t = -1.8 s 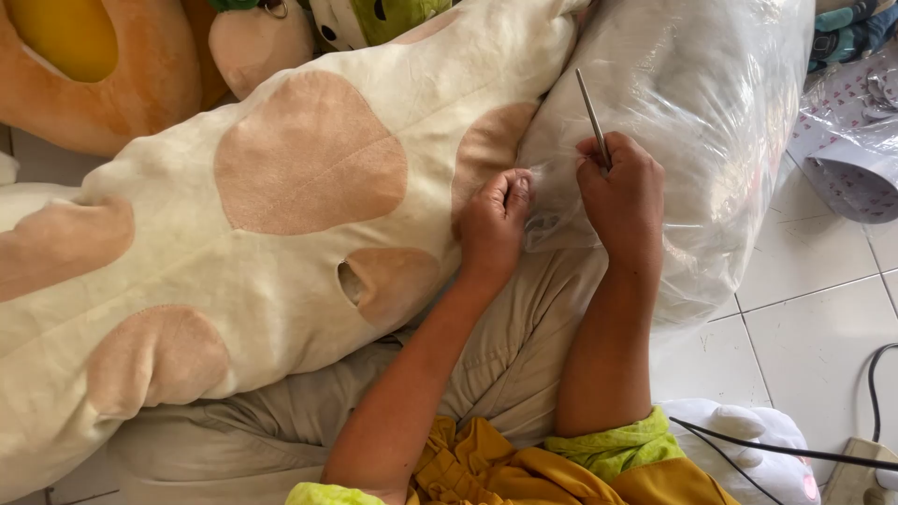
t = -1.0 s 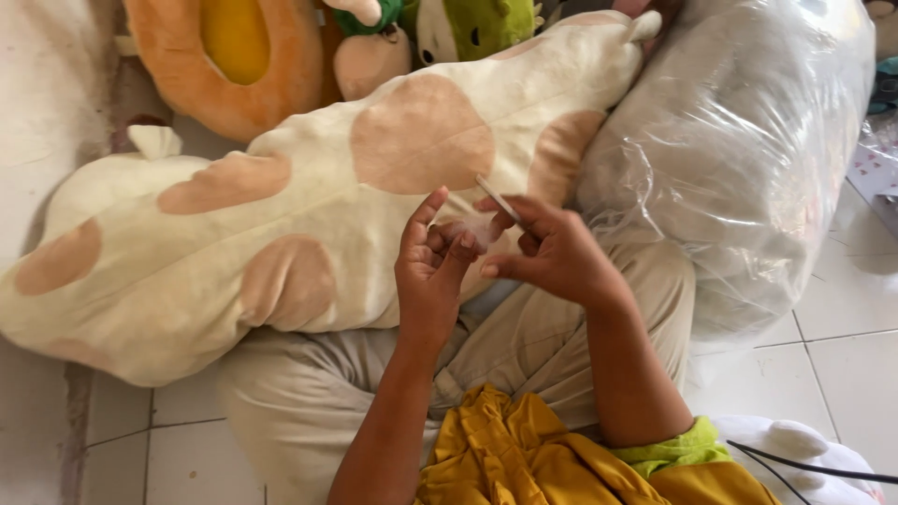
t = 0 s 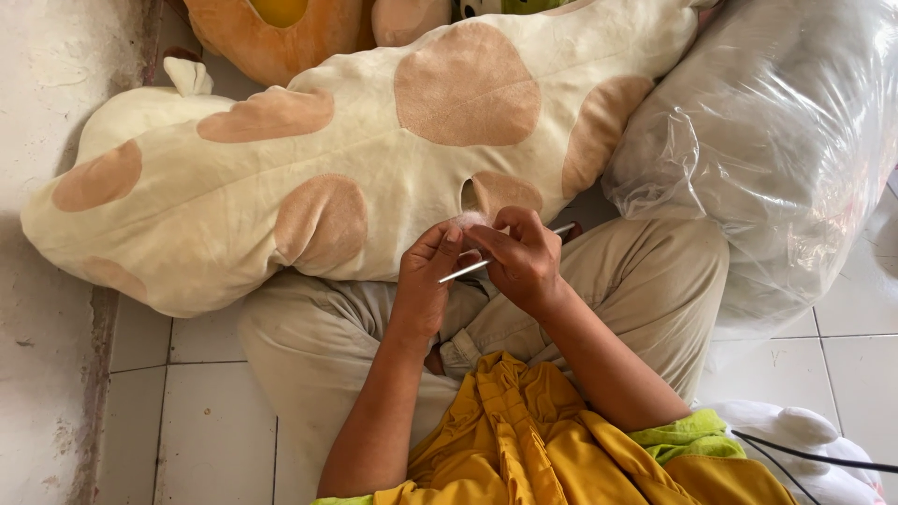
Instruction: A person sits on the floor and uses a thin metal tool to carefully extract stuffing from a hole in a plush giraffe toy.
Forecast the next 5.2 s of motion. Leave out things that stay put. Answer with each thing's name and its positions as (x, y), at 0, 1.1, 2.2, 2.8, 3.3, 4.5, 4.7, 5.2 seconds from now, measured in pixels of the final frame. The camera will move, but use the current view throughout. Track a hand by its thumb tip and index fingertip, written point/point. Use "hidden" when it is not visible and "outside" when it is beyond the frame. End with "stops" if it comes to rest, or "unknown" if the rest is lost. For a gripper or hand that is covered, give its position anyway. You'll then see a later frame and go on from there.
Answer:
thin metal rod: (505, 254) (519, 231) (513, 234) (505, 234) (500, 227) (497, 247) (495, 245) (498, 230)
tuft of white stuffing: (470, 222) (470, 235) (475, 238) (448, 233) (467, 235) (456, 238) (455, 237) (466, 238)
left hand: (458, 226)/(476, 219) (455, 229)/(461, 220) (489, 248)/(479, 215) (452, 233)/(440, 207) (473, 248)/(445, 199) (454, 239)/(434, 213) (458, 236)/(436, 210) (464, 239)/(440, 209)
right hand: (481, 231)/(471, 233) (484, 217)/(485, 224) (481, 229)/(484, 245) (475, 241)/(466, 215) (473, 233)/(478, 237) (467, 241)/(454, 238) (469, 237)/(460, 235) (470, 227)/(467, 235)

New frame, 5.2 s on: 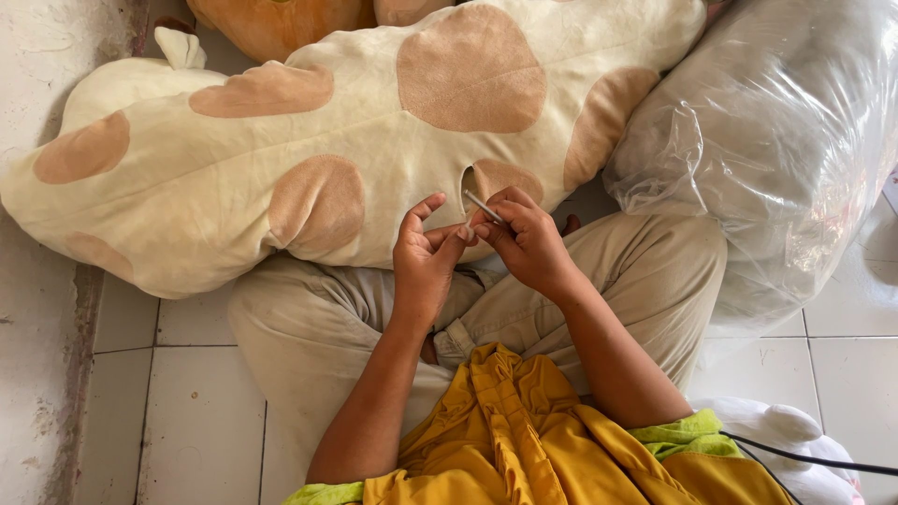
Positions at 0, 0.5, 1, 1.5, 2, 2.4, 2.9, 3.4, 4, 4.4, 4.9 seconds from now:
thin metal rod: (501, 222) (517, 220) (518, 213) (506, 228) (510, 225) (513, 229) (522, 212) (500, 222) (514, 222) (509, 238) (514, 219)
tuft of white stuffing: (467, 229) (472, 228) (473, 225) (466, 217) (472, 221) (478, 230) (453, 220) (461, 220) (472, 229) (480, 252) (475, 226)
left hand: (465, 229)/(441, 198) (470, 238)/(456, 193) (480, 232)/(462, 215) (462, 222)/(467, 214) (468, 227)/(469, 208) (479, 233)/(480, 223) (443, 220)/(451, 218) (456, 219)/(461, 218) (474, 233)/(462, 207) (482, 257)/(474, 218) (472, 229)/(472, 223)
right hand: (472, 218)/(468, 225) (481, 223)/(484, 221) (486, 212)/(489, 219) (473, 218)/(472, 222) (479, 222)/(483, 236) (479, 219)/(489, 239) (489, 209)/(485, 204) (474, 215)/(470, 211) (477, 223)/(475, 229) (484, 250)/(469, 241) (480, 227)/(480, 224)

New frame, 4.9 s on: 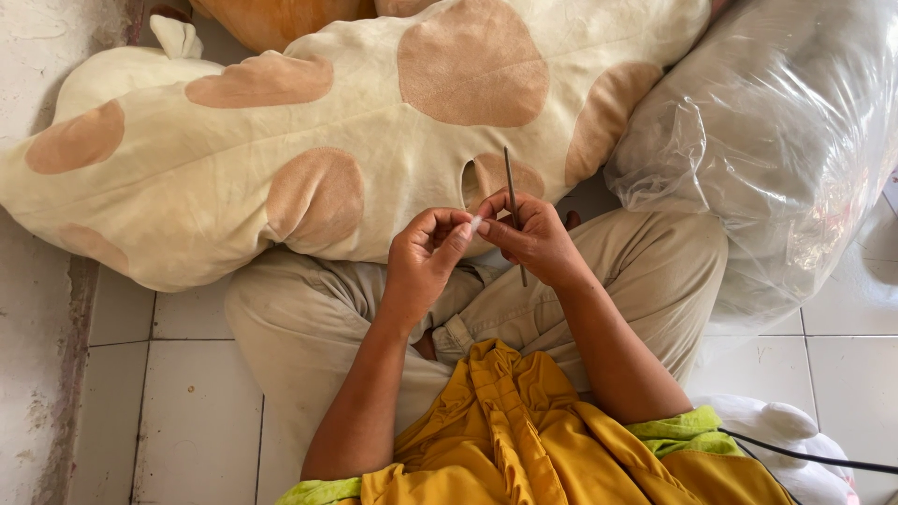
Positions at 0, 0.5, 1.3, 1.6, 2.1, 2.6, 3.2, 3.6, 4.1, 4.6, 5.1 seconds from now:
left hand: (473, 227)/(473, 220) (471, 231)/(473, 220) (458, 224)/(456, 219) (462, 221)/(459, 216) (483, 227)/(479, 216) (466, 229)/(473, 217) (465, 230)/(447, 196) (473, 236)/(454, 198) (476, 233)/(467, 216) (479, 229)/(476, 221) (468, 227)/(473, 236)

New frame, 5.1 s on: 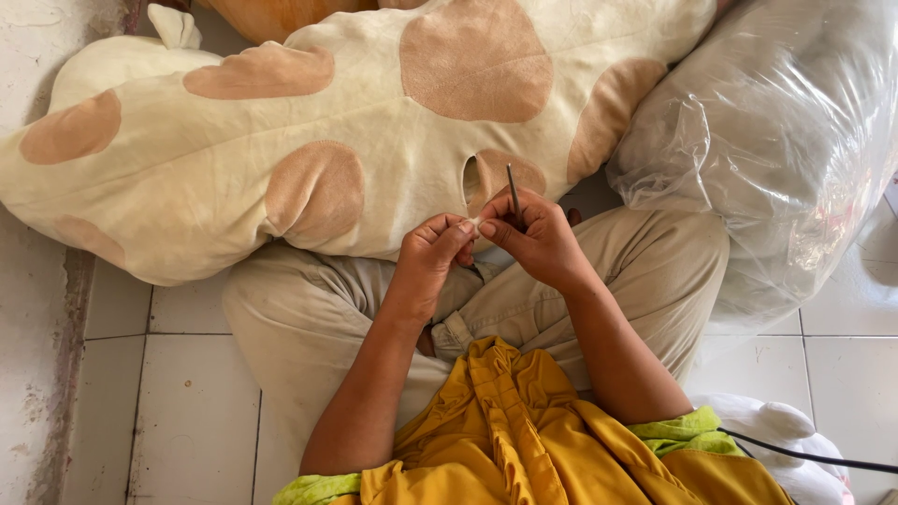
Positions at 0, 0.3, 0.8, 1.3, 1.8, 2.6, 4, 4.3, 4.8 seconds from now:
thin metal rod: (518, 213) (504, 229) (502, 237) (504, 238) (505, 237) (500, 239) (492, 223) (488, 233) (493, 237)
tuft of white stuffing: (474, 223) (467, 221) (464, 213) (464, 212) (467, 211) (465, 214) hidden (454, 217) (455, 219)
left hand: (470, 224)/(475, 233) (466, 223)/(469, 235) (462, 215)/(471, 225) (460, 216)/(479, 229) (458, 210)/(475, 233) (471, 217)/(475, 214) (462, 220)/(464, 221) (452, 217)/(458, 219) (454, 220)/(463, 221)
right hand: (479, 224)/(481, 227) (475, 217)/(478, 220) (482, 218)/(474, 225) (469, 222)/(473, 220) (475, 215)/(477, 221) (474, 216)/(474, 220) (470, 219)/(475, 223) (463, 229)/(463, 214) (465, 222)/(464, 227)

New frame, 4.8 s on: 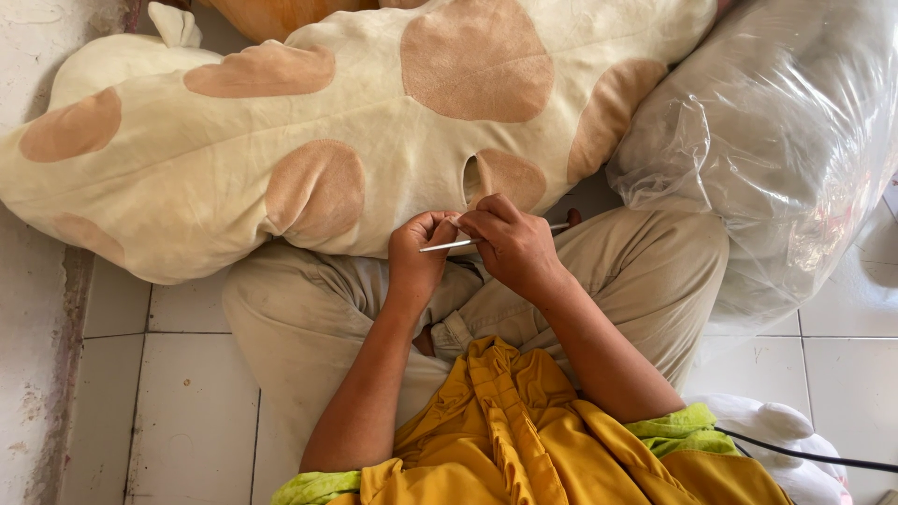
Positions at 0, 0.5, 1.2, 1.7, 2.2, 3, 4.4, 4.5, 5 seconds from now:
thin metal rod: (494, 237) (516, 214) (518, 216) (516, 213) (508, 218) (507, 215) (496, 236) (500, 238) (501, 231)
tuft of white stuffing: (456, 219) (473, 216) (488, 222) (474, 216) (475, 215) (474, 221) (482, 236) stops
left hand: (456, 220)/(464, 222) (469, 217)/(475, 213) (484, 219)/(489, 211) (463, 207)/(470, 211) (474, 215)/(474, 208) (471, 219)/(471, 222) (480, 238)/(477, 237) (482, 238)/(479, 237) (489, 234)/(469, 215)
right hand: (466, 222)/(465, 227) (485, 220)/(488, 227) (487, 221)/(488, 223) (480, 216)/(485, 221) (480, 209)/(481, 216) (483, 221)/(482, 233) (483, 237)/(477, 232) (482, 236)/(478, 231) (483, 230)/(479, 223)

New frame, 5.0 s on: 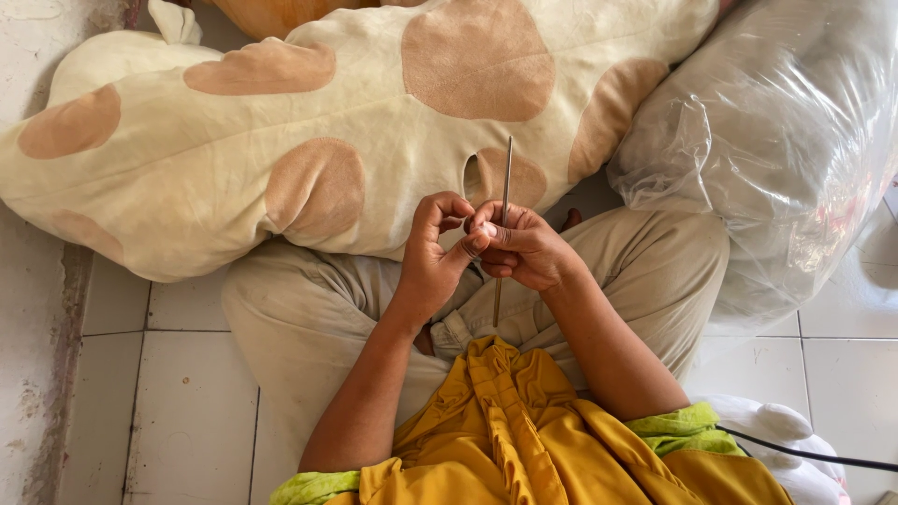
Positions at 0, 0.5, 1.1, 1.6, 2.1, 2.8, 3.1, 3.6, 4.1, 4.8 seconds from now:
thin metal rod: (502, 230) (503, 213) (497, 240) (496, 212) (513, 215) (509, 217) (508, 219) (517, 214) (502, 227) (516, 216)
tuft of white stuffing: (484, 230) (472, 214) (468, 218) (466, 218) (471, 218) (478, 220) (476, 219) (471, 216) (462, 212) (472, 218)
left hand: (490, 233)/(470, 213) (470, 214)/(467, 223) (468, 216)/(474, 216) (463, 219)/(466, 218) (467, 222)/(469, 219) (483, 222)/(471, 224) (477, 226)/(472, 230) (466, 220)/(467, 226) (461, 212)/(461, 215) (475, 217)/(464, 189)
right hand: (484, 229)/(480, 222) (477, 208)/(476, 208) (473, 216)/(475, 216) (472, 211)/(477, 215) (478, 214)/(479, 215) (480, 208)/(479, 219) (480, 211)/(479, 223) (491, 195)/(478, 209) (468, 213)/(466, 203) (474, 221)/(473, 219)

